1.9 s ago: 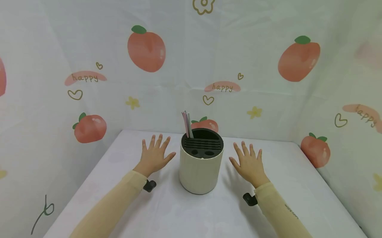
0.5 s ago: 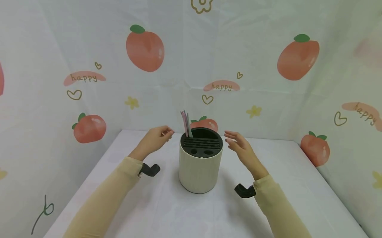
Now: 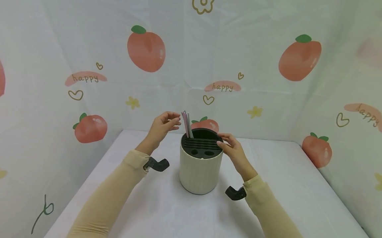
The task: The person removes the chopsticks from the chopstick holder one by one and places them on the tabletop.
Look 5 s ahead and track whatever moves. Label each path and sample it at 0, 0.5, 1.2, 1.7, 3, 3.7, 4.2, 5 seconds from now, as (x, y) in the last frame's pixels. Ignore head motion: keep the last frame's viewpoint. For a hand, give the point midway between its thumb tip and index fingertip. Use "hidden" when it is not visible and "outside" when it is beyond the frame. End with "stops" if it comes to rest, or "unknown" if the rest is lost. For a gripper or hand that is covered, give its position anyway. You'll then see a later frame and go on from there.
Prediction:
light blue chopstick: hidden hidden hidden (187, 131) (143, 116) (158, 181) (159, 185) (159, 186)
left hand: (177, 118) (180, 119) (181, 121) (182, 120) (137, 86) (162, 158) (164, 162) (166, 141)

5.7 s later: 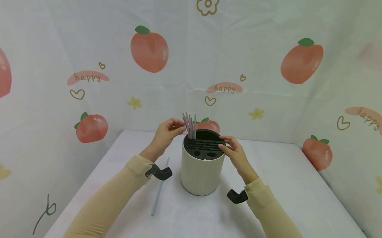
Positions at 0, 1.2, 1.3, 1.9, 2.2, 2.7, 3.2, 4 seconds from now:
purple chopstick: (187, 129) (177, 96) (168, 89) (149, 148) (149, 176) (151, 185) stops
left hand: (183, 127) (166, 77) (156, 67) (149, 122) (152, 151) (155, 164) (157, 166) (164, 141)

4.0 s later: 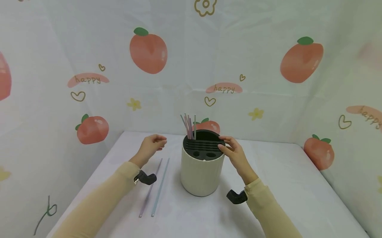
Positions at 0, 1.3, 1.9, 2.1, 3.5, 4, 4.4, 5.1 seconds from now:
light blue chopstick: (184, 125) (184, 120) (150, 109) (147, 135) (144, 186) stops
left hand: (163, 141) (180, 114) (141, 86) (145, 112) (150, 167) (150, 161) (162, 128) (185, 122)

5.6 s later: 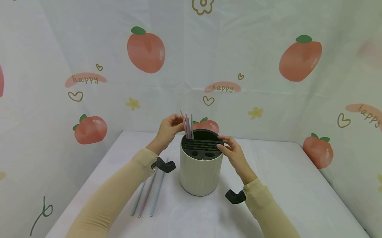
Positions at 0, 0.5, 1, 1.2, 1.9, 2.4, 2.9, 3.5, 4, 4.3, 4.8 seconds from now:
pale green chopstick: (184, 123) (168, 100) (143, 136) (137, 163) (135, 184) (136, 187) stops
left hand: (184, 122) (159, 86) (139, 110) (140, 137) (141, 164) (142, 168) (142, 168) (156, 142) (181, 127) (184, 129) (182, 120)

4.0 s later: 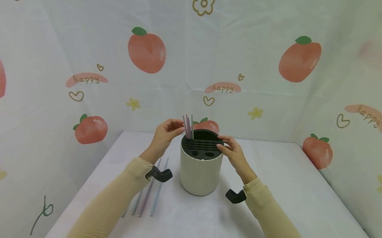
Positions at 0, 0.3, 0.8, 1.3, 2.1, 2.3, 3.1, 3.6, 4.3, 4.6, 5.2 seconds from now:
pink chopstick: (186, 126) (186, 127) (185, 122) (155, 101) (131, 166) (126, 178) (129, 186) stops
left hand: (181, 127) (184, 128) (183, 120) (146, 86) (134, 146) (132, 157) (137, 168) (137, 169) (147, 141) (165, 127) (185, 129)

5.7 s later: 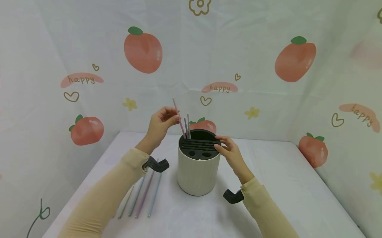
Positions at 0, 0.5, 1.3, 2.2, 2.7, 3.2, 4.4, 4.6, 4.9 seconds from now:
pink chopstick: (179, 118) (143, 100) (115, 177) (121, 187) stops
purple chopstick: (186, 129) (186, 129) (186, 129) (186, 129) (186, 129) (186, 129) (182, 129) (181, 125) (172, 108)
left hand: (177, 115) (133, 85) (120, 152) (127, 171) (128, 172) (128, 164) (180, 132) (180, 128) (167, 99)

